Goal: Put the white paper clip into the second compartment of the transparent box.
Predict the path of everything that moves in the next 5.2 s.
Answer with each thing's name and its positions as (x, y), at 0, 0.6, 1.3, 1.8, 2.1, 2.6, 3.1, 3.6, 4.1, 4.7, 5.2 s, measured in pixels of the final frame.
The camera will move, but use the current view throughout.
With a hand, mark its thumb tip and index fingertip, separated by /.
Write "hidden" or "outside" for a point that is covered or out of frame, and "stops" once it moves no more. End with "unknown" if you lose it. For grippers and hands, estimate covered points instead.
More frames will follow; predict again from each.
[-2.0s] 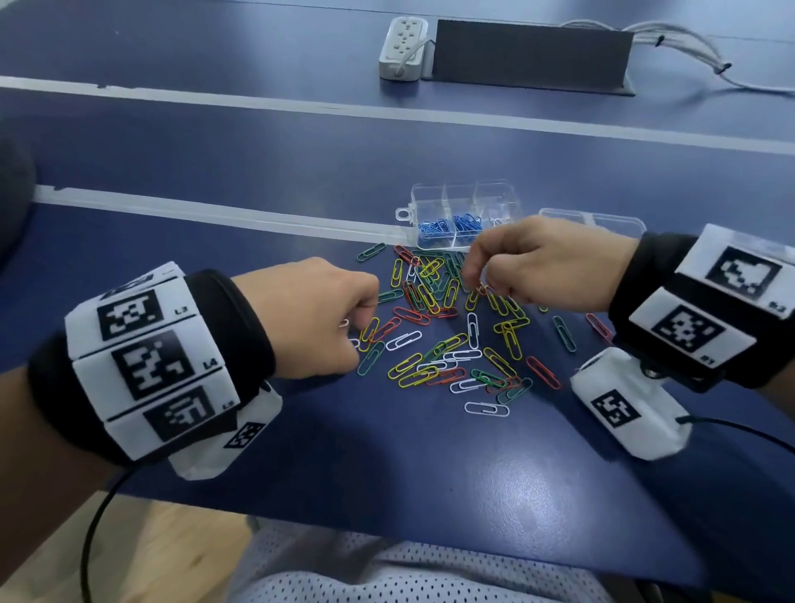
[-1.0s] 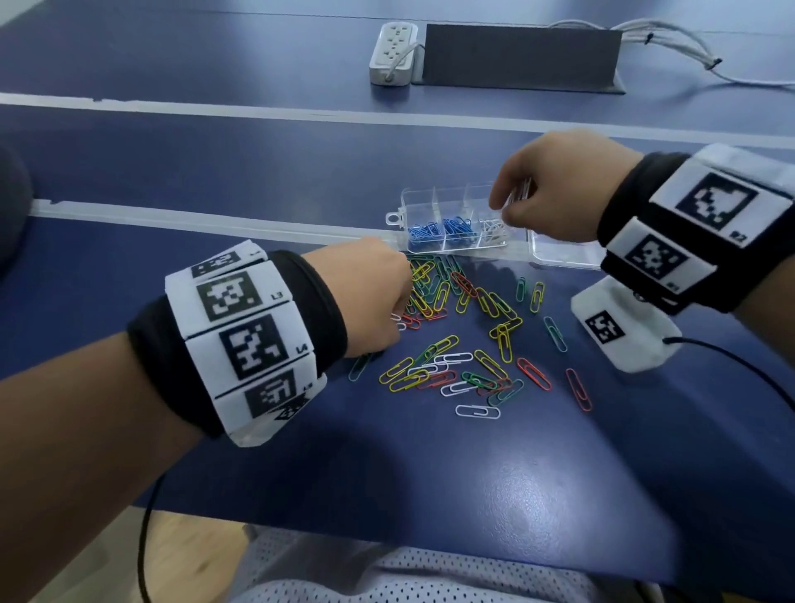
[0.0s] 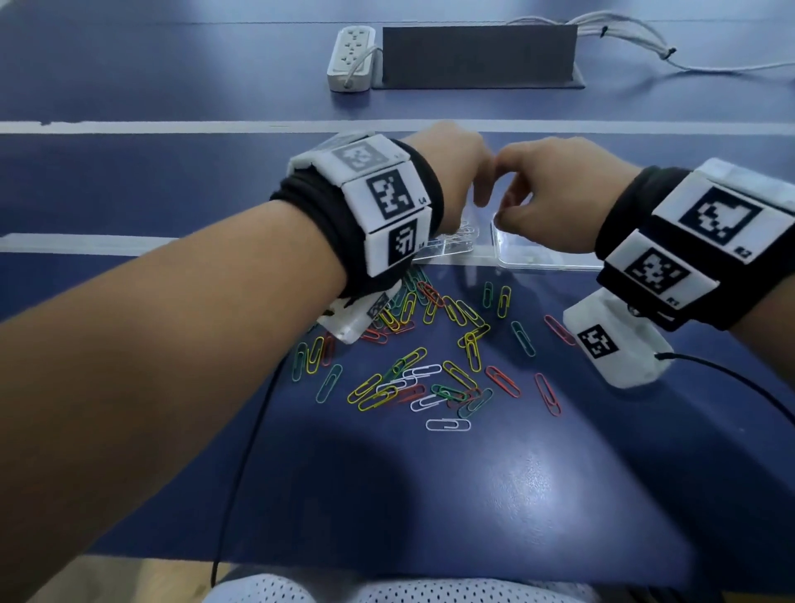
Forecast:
white paper clip: (448, 425) (448, 425) (448, 425) (448, 425) (448, 425) (448, 425) (448, 425) (448, 425) (448, 425) (451, 404) hidden
white paper clip: (429, 402) (429, 402) (429, 402) (429, 402) (429, 402) (429, 402) (429, 402) (421, 394) (441, 330) hidden hidden
white paper clip: (422, 370) (422, 370) (422, 370) (422, 370) (422, 370) (422, 353) (481, 344) hidden hidden hidden hidden
white paper clip: (395, 384) (395, 384) (395, 384) (395, 384) (395, 384) (395, 384) (404, 382) (397, 374) (391, 365) (448, 347) hidden
left hand: (460, 210)/(487, 195) (370, 286)/(371, 285) (385, 273)/(347, 271) (354, 284)/(358, 280) (360, 292)/(358, 296) (390, 328)/(399, 346) (417, 376)/(406, 370) (416, 371)/(399, 362) (398, 351)/(379, 356) (427, 343)/(450, 355) (435, 280)/(459, 275)
right hand: (502, 203)/(477, 192) (422, 282)/(373, 290) (382, 307)/(392, 280) (406, 295)/(409, 289) (428, 339)/(414, 358) (425, 357)/(439, 360) (469, 334)/(452, 354) (413, 392)/(419, 376) (443, 365)/(460, 352) (462, 414)/(478, 407) (465, 333)/(503, 362)

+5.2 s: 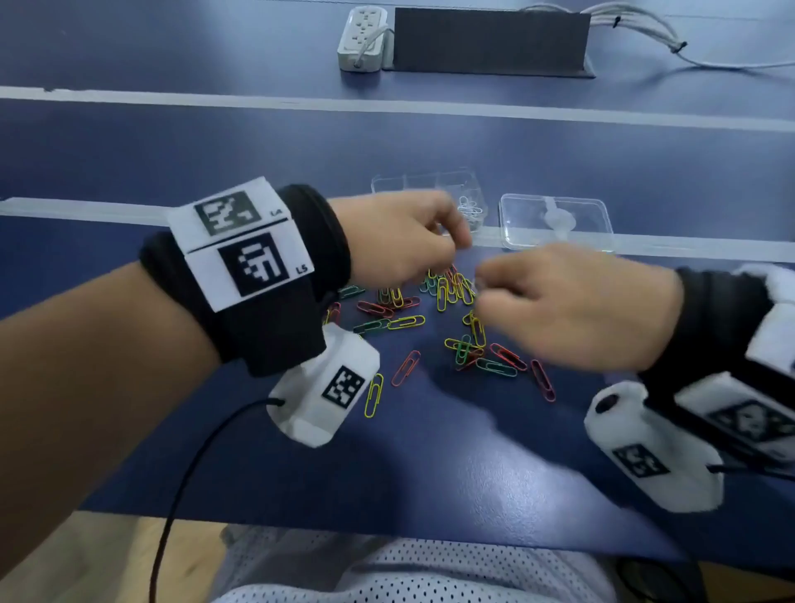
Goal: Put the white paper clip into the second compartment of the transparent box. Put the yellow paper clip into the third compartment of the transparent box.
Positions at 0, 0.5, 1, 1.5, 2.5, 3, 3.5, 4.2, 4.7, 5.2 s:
left hand: (442, 253)/(467, 248) (470, 207)/(491, 151) (464, 185)/(486, 121) (447, 177)/(464, 118) (418, 207)/(453, 181) (420, 216)/(467, 193) (407, 236)/(411, 239) (405, 287)/(419, 280) (407, 261)/(433, 259) (410, 246)/(406, 244)
right hand: (474, 299)/(509, 331) (480, 195)/(494, 204) (473, 177)/(475, 174) (477, 177)/(472, 174) (486, 210)/(484, 226) (468, 199)/(450, 209) (488, 246)/(480, 248) (497, 270)/(492, 274) (505, 256)/(466, 251) (491, 263)/(476, 268)

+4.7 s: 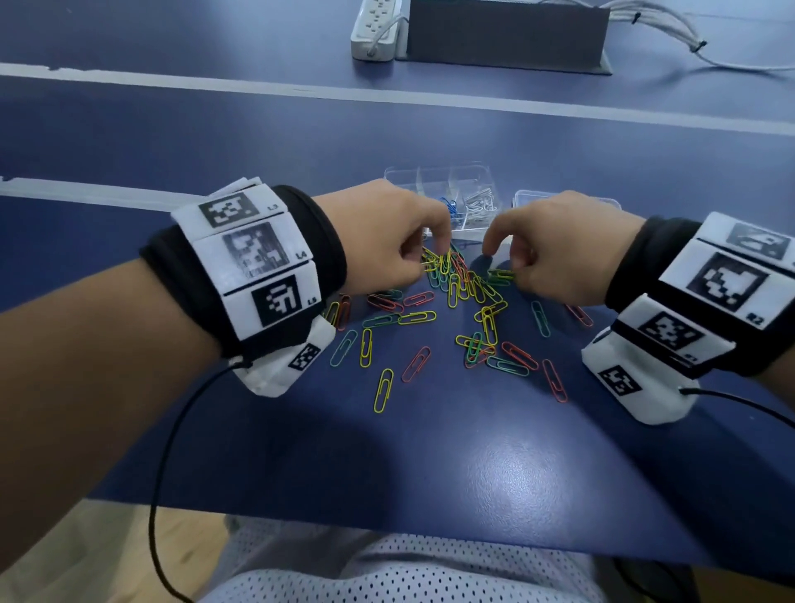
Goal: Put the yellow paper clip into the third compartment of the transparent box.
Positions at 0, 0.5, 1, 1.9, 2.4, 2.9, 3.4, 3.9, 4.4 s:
yellow paper clip: (366, 347) (366, 347) (366, 347) (366, 347) (365, 347) (328, 274) hidden hidden hidden
left hand: (420, 255)/(446, 255) (423, 241)/(420, 238) (424, 247)/(429, 253) (354, 269)/(368, 276) (377, 354)/(392, 338) (356, 308)/(352, 309) (352, 291)/(317, 295) (345, 301)/(332, 306) (331, 306)/(326, 309)
right hand: (520, 254)/(479, 247) (504, 260)/(489, 265) (485, 229)/(457, 237) (438, 250)/(457, 252) (423, 267)/(417, 286) (418, 301)/(420, 309) (413, 311)/(406, 316) (400, 243)/(437, 266) (387, 263)/(392, 274)

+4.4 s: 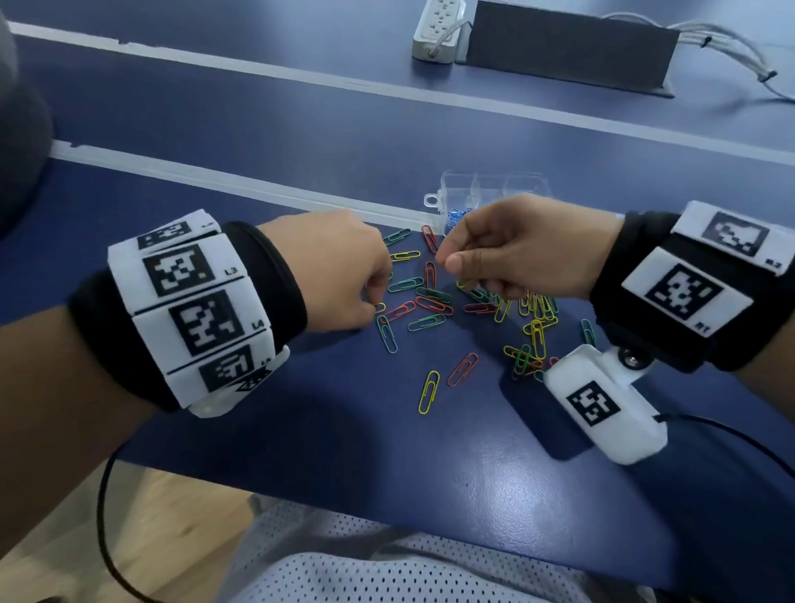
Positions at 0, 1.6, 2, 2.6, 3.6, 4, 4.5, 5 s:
yellow paper clip: (429, 392) (429, 392) (429, 392) (429, 392) (434, 380) (434, 369) hidden hidden
bunch of yellow paper clips: hidden hidden hidden (536, 303) (536, 303) (536, 303) (534, 299) (573, 277)
right hand: (442, 265)/(447, 277) (466, 106)/(469, 136) (463, 130)/(460, 139) (482, 251)/(468, 258) (494, 295)/(492, 292) (539, 273)/(506, 280) (525, 305)/(557, 301) (577, 285)/(571, 294)

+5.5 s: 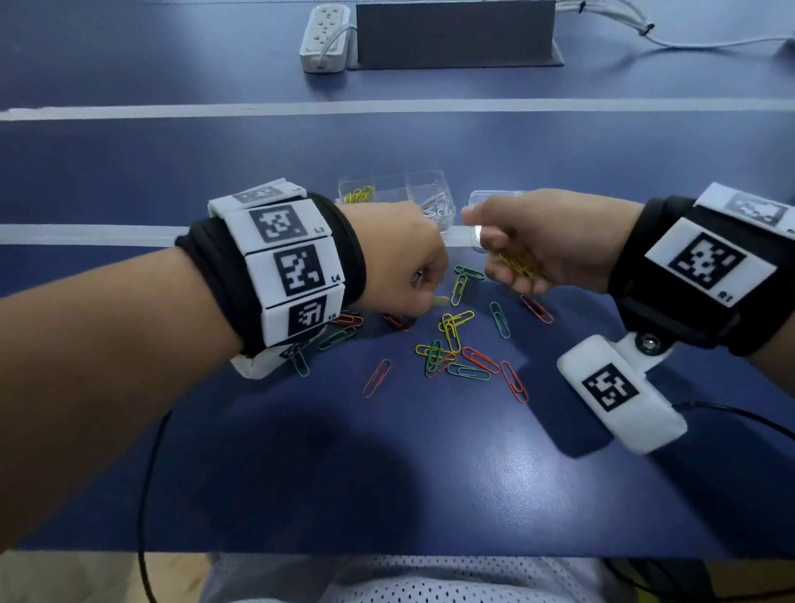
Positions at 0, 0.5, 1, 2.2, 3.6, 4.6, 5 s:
bunch of yellow paper clips: (518, 261) (430, 227) (357, 199) stops
left hand: (432, 289)/(424, 298) (355, 204)/(345, 214) (339, 168)/(345, 173) (346, 178)/(375, 163) (418, 326)/(417, 334) (347, 170)/(343, 182) (344, 178)/(342, 186)
right hand: (462, 222)/(498, 244) (411, 205)/(384, 185) (333, 132)/(335, 140) (415, 169)/(396, 162) (438, 330)/(445, 313) (374, 180)/(359, 186) (355, 175)/(349, 174)

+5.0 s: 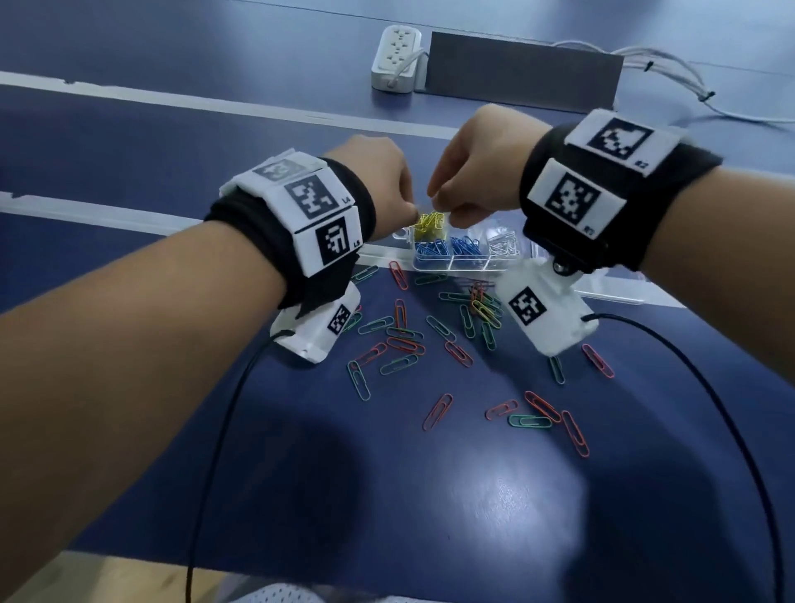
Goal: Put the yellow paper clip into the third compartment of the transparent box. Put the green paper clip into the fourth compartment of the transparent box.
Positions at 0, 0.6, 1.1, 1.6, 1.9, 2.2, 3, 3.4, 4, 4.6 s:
green paper clip: (375, 324) (375, 324) (375, 324) (375, 324) (375, 324) (375, 324) (375, 324) (388, 325) (408, 326) hidden
left hand: (420, 204)/(414, 210) (446, 221)/(448, 211) (432, 218)/(444, 216) (379, 271)/(380, 263) (387, 268)/(375, 253) (387, 274)/(369, 258) (376, 280)/(383, 294) (391, 326)/(400, 313) (415, 277)/(420, 301) (418, 305)/(420, 313)
right hand: (434, 204)/(426, 201) (478, 288)/(482, 293) (491, 284)/(475, 293) (426, 204)/(421, 201) (426, 267)/(424, 279) (427, 266)/(429, 272) (446, 276)/(439, 284) (440, 289)/(418, 289) (450, 308)/(451, 310) (443, 306)/(426, 311)

